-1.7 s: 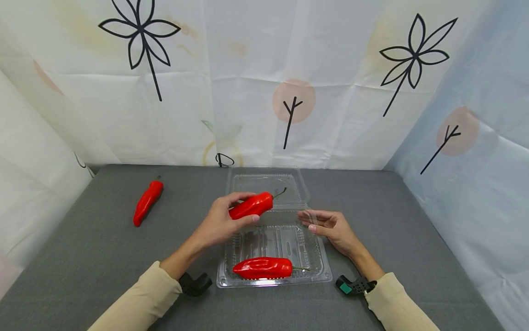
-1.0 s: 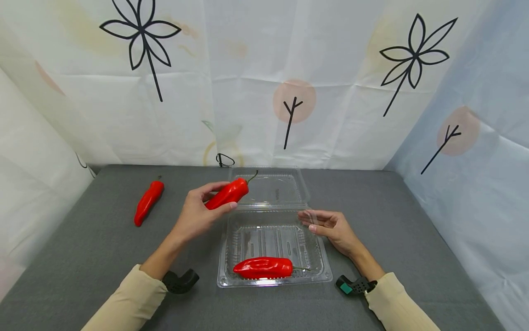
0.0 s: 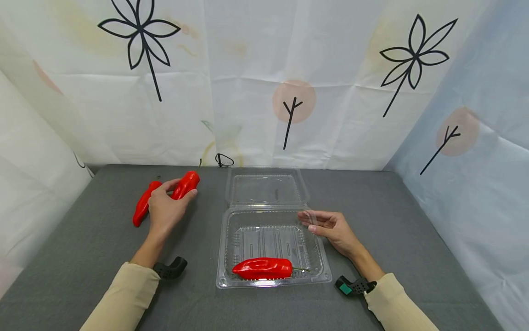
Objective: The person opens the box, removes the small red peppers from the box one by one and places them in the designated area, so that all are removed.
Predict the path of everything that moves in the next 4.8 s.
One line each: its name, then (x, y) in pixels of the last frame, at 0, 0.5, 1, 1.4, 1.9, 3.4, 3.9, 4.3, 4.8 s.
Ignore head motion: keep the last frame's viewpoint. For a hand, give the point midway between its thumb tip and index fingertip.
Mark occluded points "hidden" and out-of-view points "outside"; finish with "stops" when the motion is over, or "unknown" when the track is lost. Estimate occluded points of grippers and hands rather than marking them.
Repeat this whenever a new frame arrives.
red pepper: (184, 188) (172, 195) (173, 198) (174, 200) stops
left hand: (182, 185) (172, 191) (171, 193) (173, 195) (173, 194) (227, 201) (246, 216) (267, 238) (279, 253)

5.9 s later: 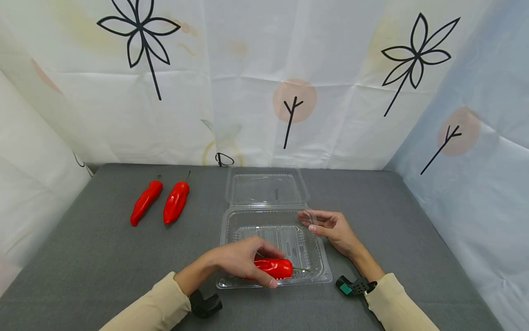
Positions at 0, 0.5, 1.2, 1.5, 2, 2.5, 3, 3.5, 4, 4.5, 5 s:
red pepper: (266, 268) (267, 269) (270, 269) (270, 268) (270, 267) (267, 255) (250, 233) (225, 206) (206, 196) (209, 201) (207, 202)
left hand: (279, 274) (279, 275) (280, 274) (281, 273) (283, 271) (277, 256) (259, 229) (230, 199) (206, 185) (207, 191) (203, 192)

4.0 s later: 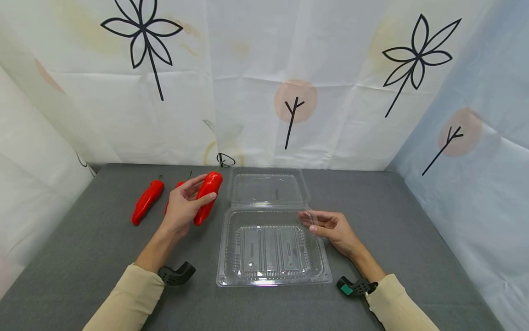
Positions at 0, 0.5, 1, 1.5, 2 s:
left hand: (208, 184) (208, 191) (205, 192) stops

